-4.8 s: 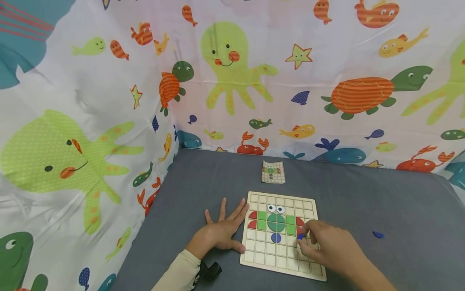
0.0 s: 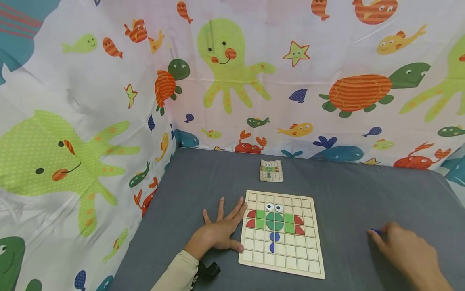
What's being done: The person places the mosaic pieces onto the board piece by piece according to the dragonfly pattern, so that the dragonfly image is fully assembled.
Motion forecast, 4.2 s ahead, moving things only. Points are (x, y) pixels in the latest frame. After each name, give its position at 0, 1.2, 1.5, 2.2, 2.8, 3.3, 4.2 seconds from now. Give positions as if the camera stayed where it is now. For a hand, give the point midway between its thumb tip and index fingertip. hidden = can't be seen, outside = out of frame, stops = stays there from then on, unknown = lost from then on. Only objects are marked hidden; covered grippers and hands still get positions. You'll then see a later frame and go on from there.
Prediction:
blue semicircle mosaic piece: (373, 231) (361, 232) (358, 233) (292, 242) (279, 248) stops
right hand: (377, 241) (368, 235) (354, 234) (291, 242) (278, 248) (279, 248) (284, 246)

